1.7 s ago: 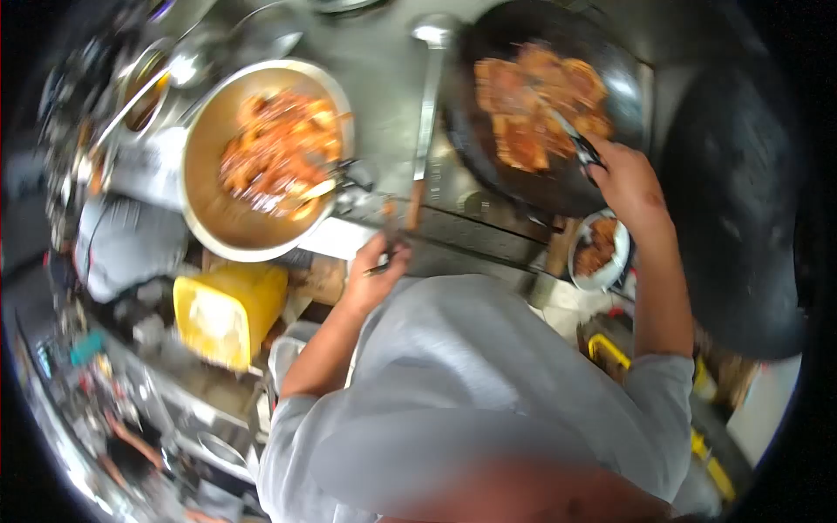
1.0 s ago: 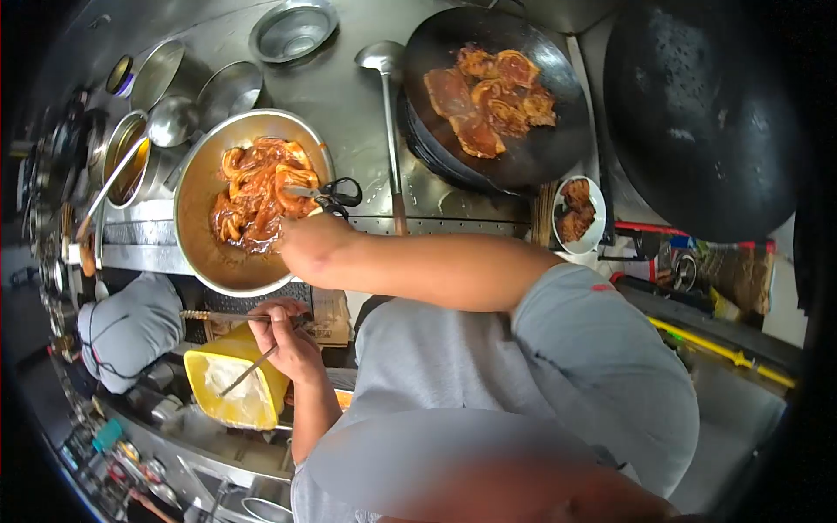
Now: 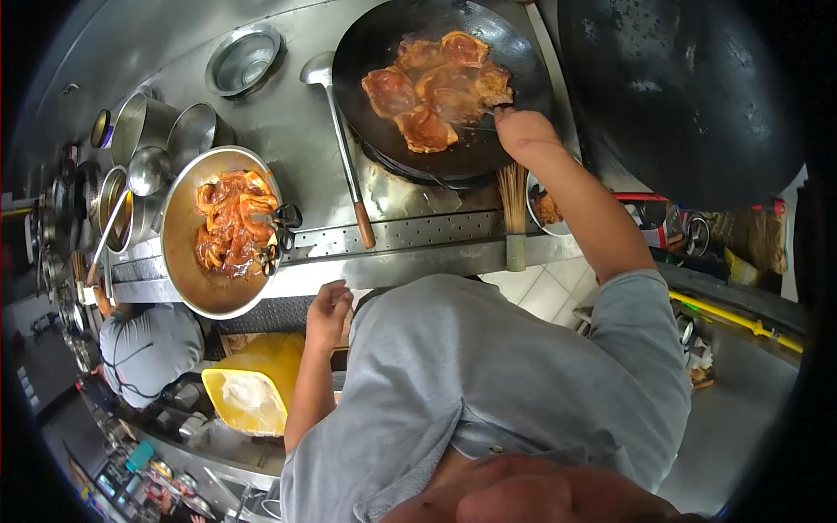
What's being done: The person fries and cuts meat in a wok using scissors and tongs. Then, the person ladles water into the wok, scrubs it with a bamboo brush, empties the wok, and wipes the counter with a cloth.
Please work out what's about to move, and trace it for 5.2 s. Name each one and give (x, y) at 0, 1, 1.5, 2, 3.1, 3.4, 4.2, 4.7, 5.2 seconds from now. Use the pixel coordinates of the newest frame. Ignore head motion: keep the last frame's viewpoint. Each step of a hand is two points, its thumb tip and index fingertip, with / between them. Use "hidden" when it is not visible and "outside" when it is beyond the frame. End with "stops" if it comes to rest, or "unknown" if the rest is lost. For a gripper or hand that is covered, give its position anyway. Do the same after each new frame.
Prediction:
metal tongs: (489, 119) (520, 105) (509, 84) (508, 94) (524, 89) (515, 95) (503, 91) (496, 93) (509, 86)
left hand: (347, 296)/(344, 286) (328, 327)/(325, 327) (323, 323)/(321, 326) (329, 328)/(328, 330) (332, 319)/(330, 320) stops
right hand: (508, 125)/(506, 118) (544, 126)/(548, 112) (522, 82)/(522, 88) (532, 106)/(530, 93) (544, 100)/(546, 102) (525, 106)/(523, 104) (515, 96)/(517, 101) (513, 106)/(514, 105) (513, 106)/(514, 108)

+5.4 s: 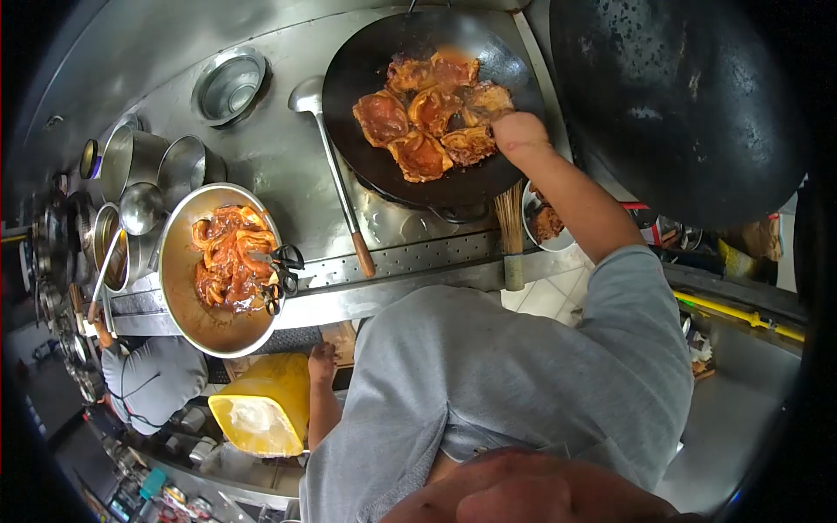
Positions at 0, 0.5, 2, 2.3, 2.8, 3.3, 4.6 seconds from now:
metal tongs: (508, 105) (522, 97) (463, 122) (464, 107) (478, 115) (495, 136) (463, 160)
left hand: (331, 345)/(332, 345) (334, 346)/(333, 347) (340, 363)/(336, 359) (334, 352)/(333, 351) (336, 357)/(335, 355) (336, 353)/(335, 353) (337, 345)/(338, 344)
right hand: (506, 131)/(507, 131) (534, 121)/(544, 114) (491, 131)/(480, 116) (495, 122)/(486, 108) (489, 128)/(499, 130) (502, 160)/(493, 137) (476, 166)/(487, 161)

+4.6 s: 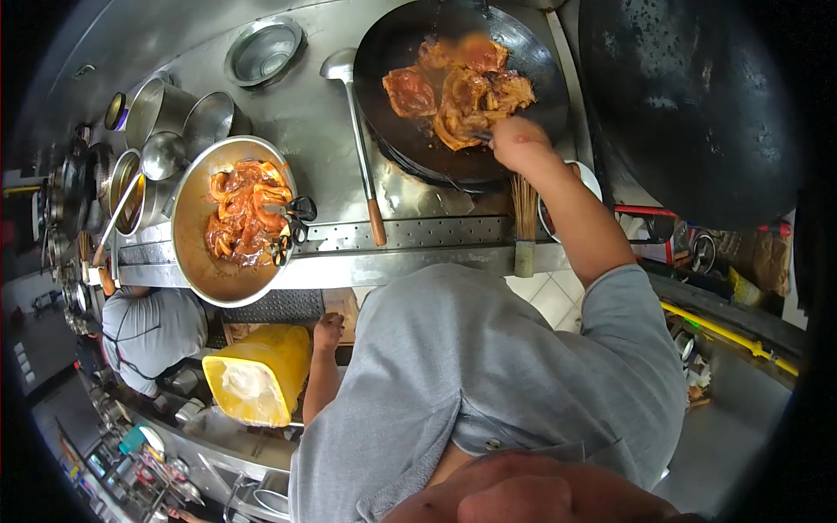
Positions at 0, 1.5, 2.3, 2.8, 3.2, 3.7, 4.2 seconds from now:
metal tongs: (484, 136) (456, 115) (447, 62) (478, 72) (496, 79) (515, 68) (511, 53)
marinated meat slice: (409, 92) (409, 92) (427, 90) (408, 80) stops
right hand: (497, 142)/(508, 140) (477, 125)/(486, 122) (488, 55)/(464, 46) (448, 100)/(453, 95) (503, 88)/(508, 77) (524, 79)/(525, 82) (509, 64)/(511, 75)

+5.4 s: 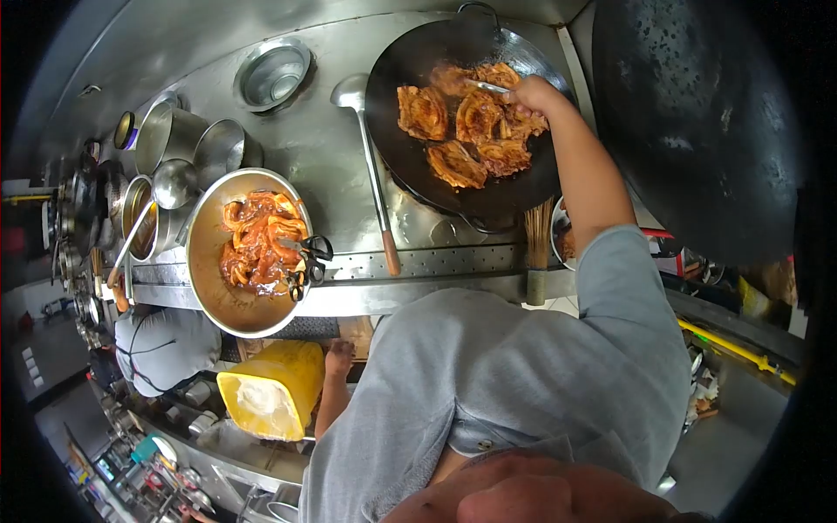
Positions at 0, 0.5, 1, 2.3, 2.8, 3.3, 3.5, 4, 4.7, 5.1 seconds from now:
metal tongs: (489, 86) (483, 84) hidden (482, 86) (480, 92) (492, 79) (497, 85) (454, 107) (357, 165) (313, 231)
marinated meat slice: (451, 80) (444, 77) (478, 48) (455, 78) stops
right hand: (507, 96)/(518, 103) (504, 95)/(505, 95) (514, 84)/(515, 82) (507, 97)/(507, 96) (490, 104)/(500, 109) (505, 90)/(516, 91) (502, 93)/(511, 96) (538, 93)/(540, 93) (374, 201)/(362, 160) (266, 321)/(273, 319)

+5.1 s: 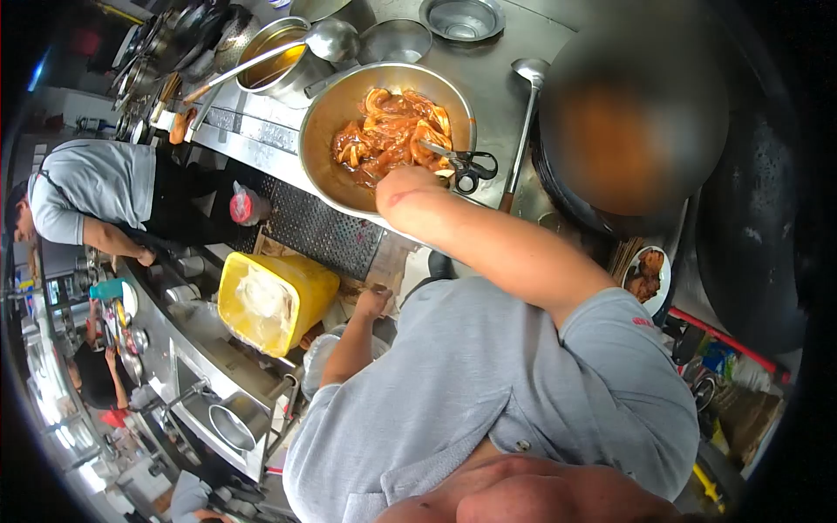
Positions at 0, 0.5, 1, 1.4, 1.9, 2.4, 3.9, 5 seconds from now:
metal tongs: (484, 149) (401, 188) (401, 188) hidden hidden hidden hidden hidden
left hand: (393, 294)/(387, 290) (373, 293)/(374, 293) (414, 293)/(411, 291) (460, 384)/(453, 378) (454, 453)/(457, 442) outside (229, 505)/(225, 498) (150, 442)/(149, 437)
right hand: (394, 200)/(395, 204) (421, 268)/(421, 250) (558, 313)/(552, 298) (563, 340)/(555, 331) (488, 411)/(479, 399) (469, 407)/(476, 406) (229, 498)/(227, 494) (199, 414)/(203, 416)

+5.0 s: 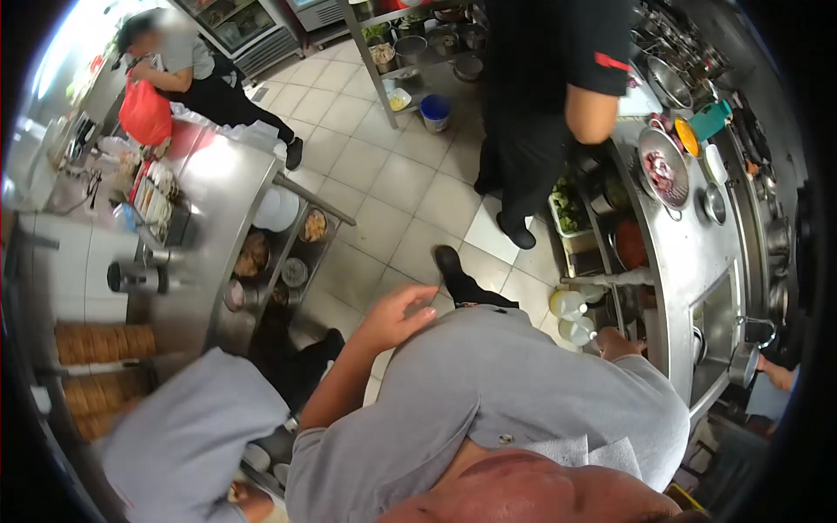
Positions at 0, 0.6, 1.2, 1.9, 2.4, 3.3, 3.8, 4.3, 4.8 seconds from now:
left hand: (432, 314)/(433, 292) (304, 116)/(302, 113) (287, 30)/(289, 30) outside (289, 16)/(288, 18) outside outside outside outside
right hand: (587, 333)/(586, 339) (399, 86)/(399, 86) (406, 76)/(411, 82) (348, 46)/(350, 52) (349, 28)/(349, 34) outside outside outside outside

